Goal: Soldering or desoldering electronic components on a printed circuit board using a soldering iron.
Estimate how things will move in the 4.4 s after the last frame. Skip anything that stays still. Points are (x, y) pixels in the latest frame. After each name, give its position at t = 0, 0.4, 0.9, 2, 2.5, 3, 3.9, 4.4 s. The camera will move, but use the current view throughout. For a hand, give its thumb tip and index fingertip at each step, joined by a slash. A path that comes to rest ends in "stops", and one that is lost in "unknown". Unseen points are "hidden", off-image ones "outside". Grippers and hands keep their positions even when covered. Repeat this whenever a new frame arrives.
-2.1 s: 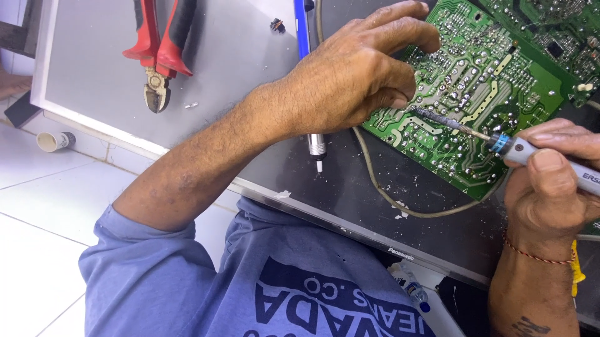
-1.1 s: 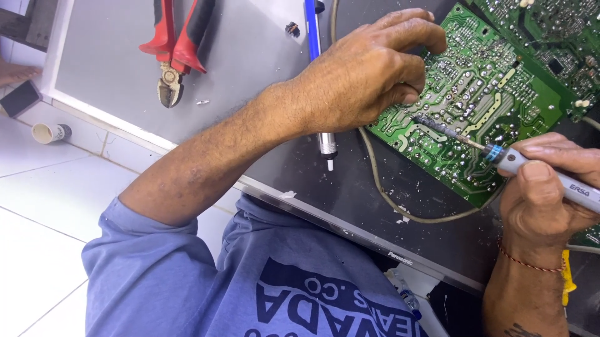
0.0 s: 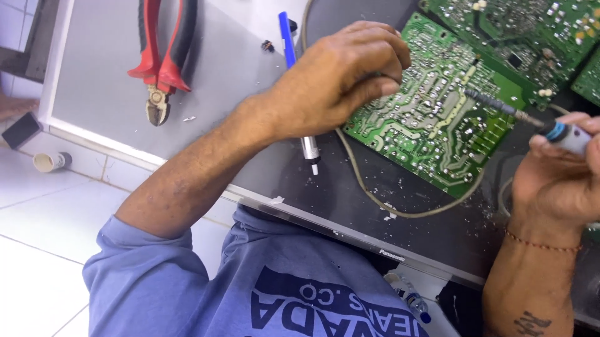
grey soldering iron: (557, 132) (553, 122) (536, 119) (528, 118) (513, 114) (517, 116) (530, 151) (523, 153)
left hand: (404, 89)/(394, 84) (431, 173)/(419, 173) outside (327, 109)/(338, 103) (463, 217)/(490, 199) (491, 195)/(507, 156) (454, 93)/(454, 79) (448, 93)/(441, 68)
right hand: (596, 142)/(587, 129) (595, 131)/(583, 123) (581, 128)/(565, 121) (570, 127)/(561, 117) (547, 121)/(542, 112) (574, 124)/(570, 117) (574, 154)/(568, 145) (564, 159)/(556, 149)

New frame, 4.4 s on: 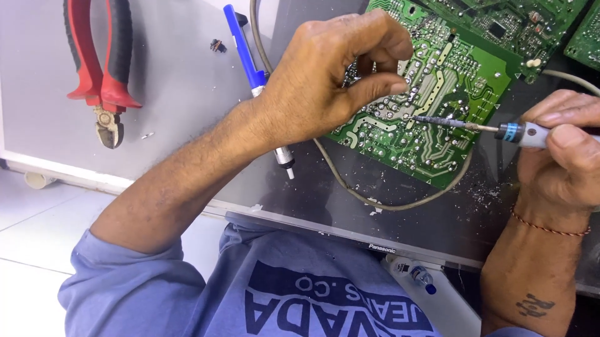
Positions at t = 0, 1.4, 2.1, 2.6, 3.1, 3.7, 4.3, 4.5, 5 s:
grey soldering iron: (512, 132) (485, 140) (490, 126) (484, 126) (509, 122) (499, 121) (501, 120) (500, 124) (495, 125)
left hand: (414, 86)/(402, 60) (392, 61)/(378, 57) (399, 75)/(388, 66) (399, 83)/(409, 52) (402, 102)/(409, 71) (402, 109)/(407, 75) (403, 95)/(404, 71) (402, 85)/(404, 69) (376, 102)/(375, 95)
right hand: (555, 135)/(547, 125) (526, 146)/(521, 130) (528, 134)/(530, 122) (522, 132)/(528, 123) (552, 129)/(552, 116) (543, 128)/(544, 117) (544, 128)/(542, 115) (543, 131)/(541, 118) (537, 132)/(538, 119)

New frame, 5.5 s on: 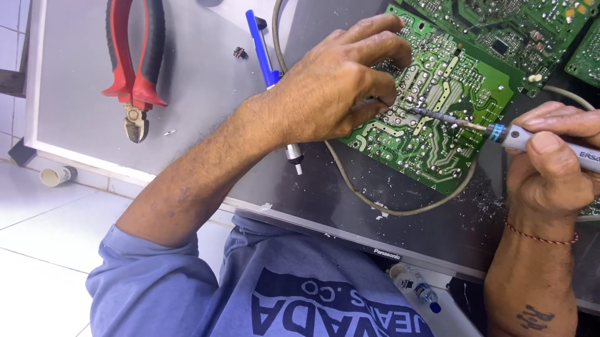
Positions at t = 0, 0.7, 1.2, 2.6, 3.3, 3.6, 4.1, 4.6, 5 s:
grey soldering iron: (498, 133) (540, 114) (534, 112) (523, 120) (508, 129) (513, 128) (552, 117) (550, 117) (545, 116)
square green circuit board: (421, 100) (421, 100) (421, 100) (421, 100) (421, 100) (421, 100) (420, 106) (417, 108) (422, 114)
left hand: (391, 102)/(382, 108) (404, 72)/(395, 71) (409, 88)/(397, 81) (425, 54)/(416, 55) (402, 46)/(401, 51) (403, 39)/(401, 45) (400, 30)/(391, 32) (398, 27)/(387, 30) (389, 30)/(385, 43)
right hand: (539, 140)/(539, 130) (583, 128)/(580, 123) (583, 121)/(579, 119) (569, 126)/(571, 123) (552, 136)/(552, 130) (554, 136)/(555, 130) (597, 128)/(580, 112) (595, 124)/(577, 113) (594, 122)/(577, 113)

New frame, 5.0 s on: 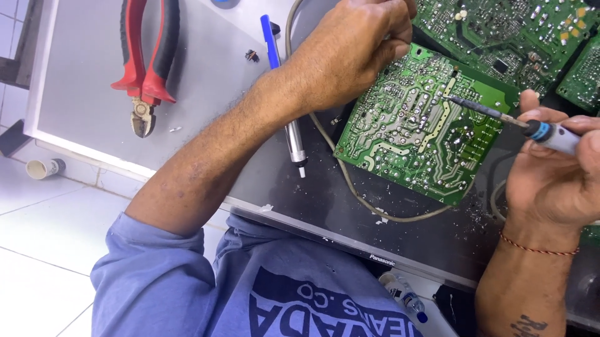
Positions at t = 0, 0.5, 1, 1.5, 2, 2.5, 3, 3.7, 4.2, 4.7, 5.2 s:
grey soldering iron: (541, 132) (516, 140) (501, 140) (497, 136) (492, 135) stops
left hand: (400, 42)/(396, 54) (418, 88)/(411, 93) (420, 89)/(411, 98) (417, 89)/(406, 100) (426, 96)/(411, 101) (422, 98)/(416, 97) (423, 97)/(412, 99) (424, 95)/(409, 93) (427, 93)/(414, 90) stops
right hand: (586, 140)/(570, 131) (555, 151)/(547, 143) (539, 149)/(536, 142) (536, 142)/(539, 140) (531, 138)/(533, 140) (529, 136)/(529, 138) stops

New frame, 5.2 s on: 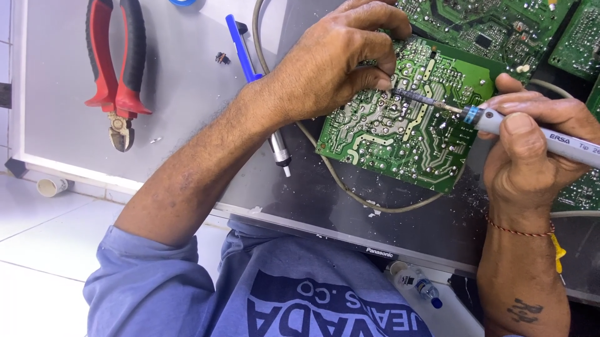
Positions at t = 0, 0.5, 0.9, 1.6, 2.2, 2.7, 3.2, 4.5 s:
left hand: (399, 79)/(383, 77) (393, 66)/(382, 62) (393, 59)/(382, 54) (380, 42)/(371, 26) (372, 40)/(364, 13) stops

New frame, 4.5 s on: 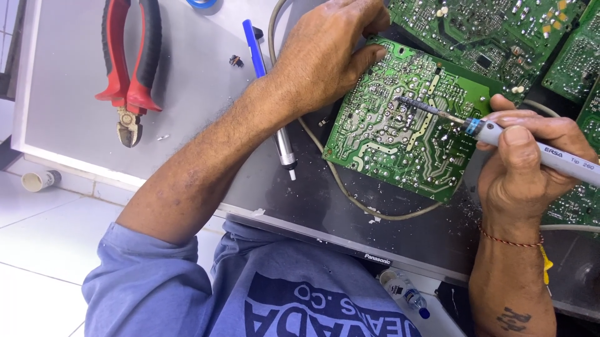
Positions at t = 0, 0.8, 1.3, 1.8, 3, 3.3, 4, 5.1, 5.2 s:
grey soldering iron: (473, 127) (471, 128) (473, 129) (499, 126) (492, 124) (492, 123) (492, 122) (488, 130) (487, 130)
right hand: (513, 128)/(512, 130) (512, 129)/(510, 130) (512, 129)/(511, 131) (542, 128)/(538, 128) (533, 123)/(534, 129) (534, 121)/(534, 127) (534, 120)/(536, 126) (528, 129)/(531, 143) (526, 129)/(527, 143)

